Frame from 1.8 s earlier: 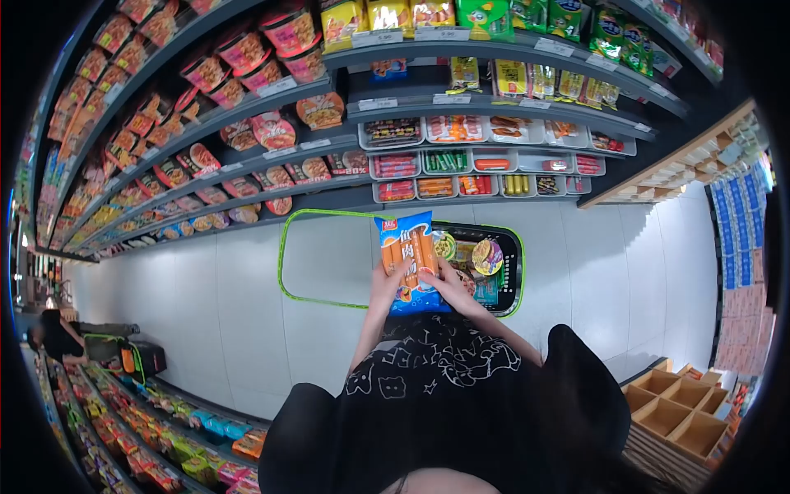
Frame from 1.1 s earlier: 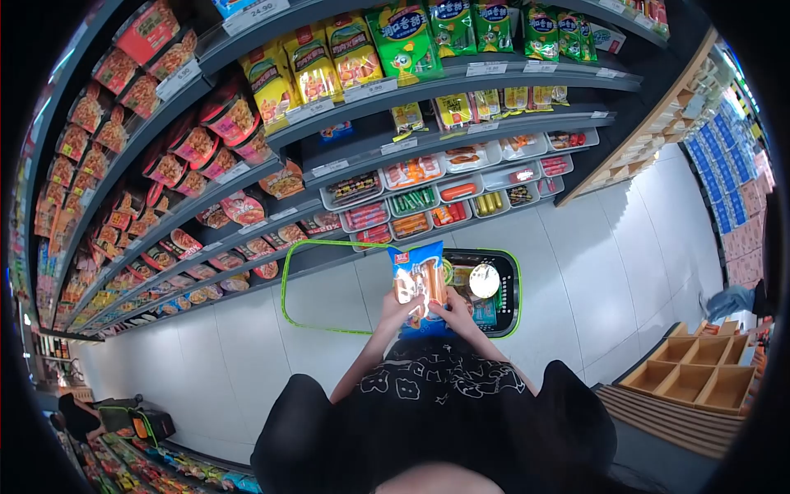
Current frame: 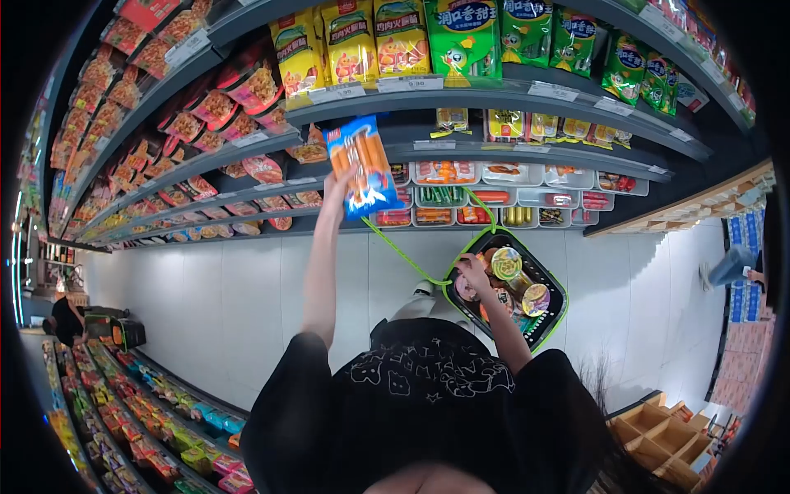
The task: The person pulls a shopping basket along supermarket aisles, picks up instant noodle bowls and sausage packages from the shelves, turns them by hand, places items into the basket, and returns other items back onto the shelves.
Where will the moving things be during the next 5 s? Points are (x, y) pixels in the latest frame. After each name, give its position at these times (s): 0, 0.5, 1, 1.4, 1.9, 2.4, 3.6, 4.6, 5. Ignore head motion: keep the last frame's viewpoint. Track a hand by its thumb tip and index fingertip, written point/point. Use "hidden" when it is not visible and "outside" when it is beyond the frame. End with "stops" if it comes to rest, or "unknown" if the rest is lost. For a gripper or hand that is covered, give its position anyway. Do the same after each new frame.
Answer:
blue fish sausage pack: (360, 167) (369, 143) (378, 122) stops
black shopping basket with green handle: (506, 290) (506, 290) (506, 290) (506, 290) (506, 290) (501, 299) (473, 333) (455, 318) (455, 318)
green sweet corn sausage bag: hidden hidden hidden hidden hidden hidden (508, 339) (508, 339) (508, 311)
left hand: (356, 166)/(357, 164) (343, 99)/(348, 97) (339, 131)/(333, 125) (376, 216)/(359, 214) (370, 205)/(368, 209) (340, 254)/(335, 250) (330, 348)/(336, 357) (296, 365)/(285, 365) (390, 396)/(389, 388)
right hand: (457, 264)/(459, 256) (456, 295)/(459, 291) (468, 314)/(471, 311) (483, 381)/(486, 380) (467, 386)/(471, 385) (472, 383)/(476, 380) (339, 381)/(345, 374) (502, 361)/(504, 358) (496, 325)/(502, 325)

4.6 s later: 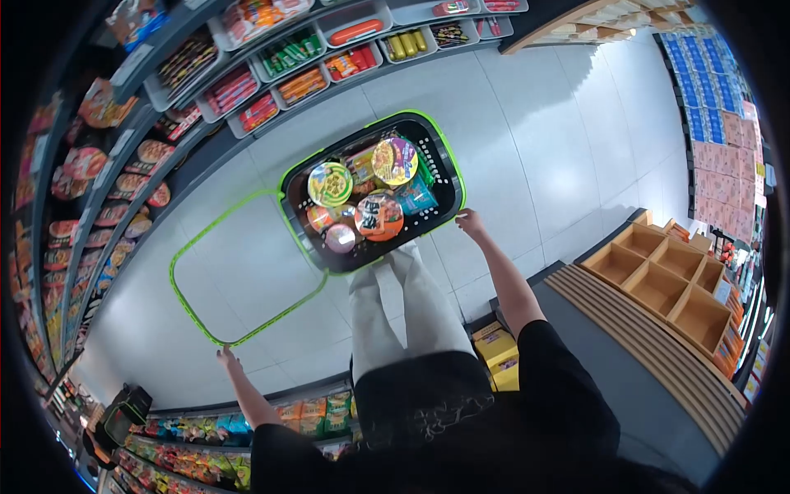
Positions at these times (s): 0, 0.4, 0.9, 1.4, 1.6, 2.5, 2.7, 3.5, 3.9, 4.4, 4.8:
green sweet corn sausage bag: (426, 167) (425, 147) (459, 156) (482, 481) (481, 479) hidden hidden hidden hidden hidden hidden
left hand: (228, 342)/(221, 347) (337, 323)/(331, 313) (361, 288)/(359, 276) (404, 307)/(367, 234) (408, 323)/(372, 256) (560, 85)/(539, 65) (526, 118)/(496, 98) (503, 107)/(470, 91) (516, 74)/(507, 72) unknown
right hand: (454, 219)/(455, 214) (427, 177)/(436, 174) (451, 201)/(458, 199) (478, 347)/(460, 284) (472, 352)/(463, 253) unknown

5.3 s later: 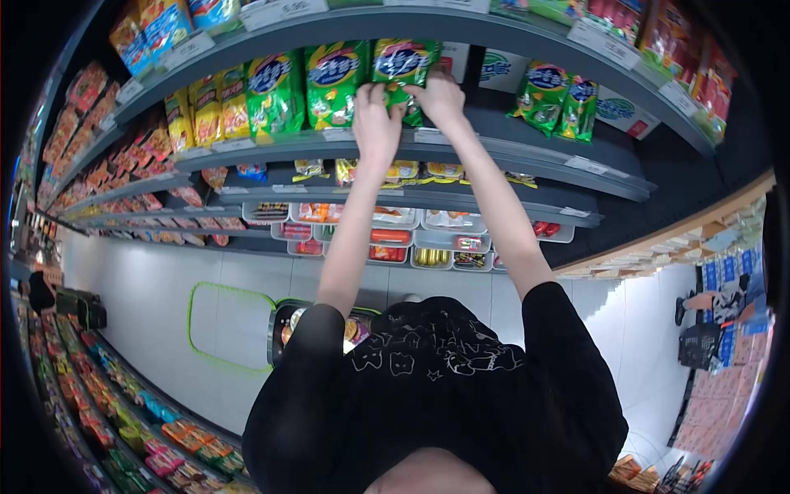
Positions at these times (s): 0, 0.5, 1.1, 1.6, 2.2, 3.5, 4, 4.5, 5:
left hand: (394, 105)/(382, 85) (365, 339)/(364, 329) (358, 409)/(364, 408) (295, 430)/(300, 432) (280, 444)/(284, 447) (189, 334)/(182, 329) (191, 329)/(189, 327) (188, 335)/(180, 329) (259, 353)/(263, 350)
right hand: (405, 88)/(432, 72) (424, 126)/(432, 115) (398, 378)/(390, 375) (377, 368)/(377, 366) (353, 349)/(357, 349) (253, 378)/(256, 375) (228, 391)/(232, 389) (240, 388)/(244, 385) (317, 338)/(318, 339)

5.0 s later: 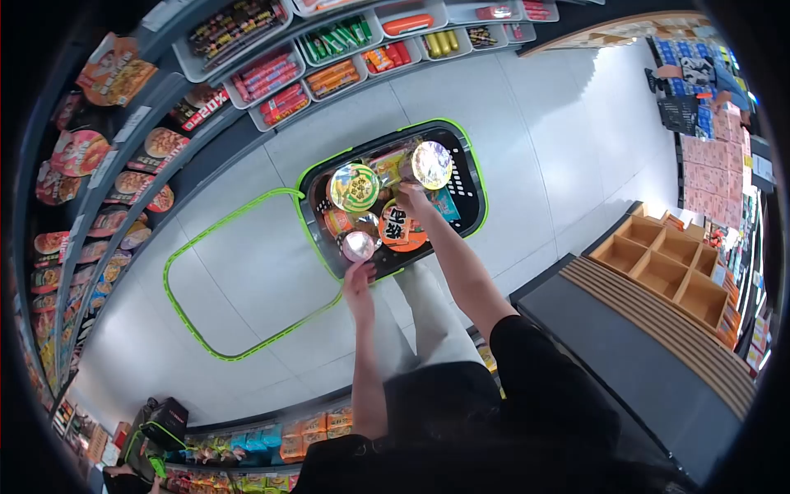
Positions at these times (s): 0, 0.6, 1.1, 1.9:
yellow and clear snack pack: (391, 168) (391, 168) (393, 265) (649, 134)
left hand: (359, 270)/(360, 261) (384, 239)/(386, 230) (386, 281)/(389, 268) (643, 153)/(633, 136)
right hand: (396, 193)/(395, 194) (401, 165)/(391, 167) (420, 303)/(406, 278) (641, 160)/(626, 136)

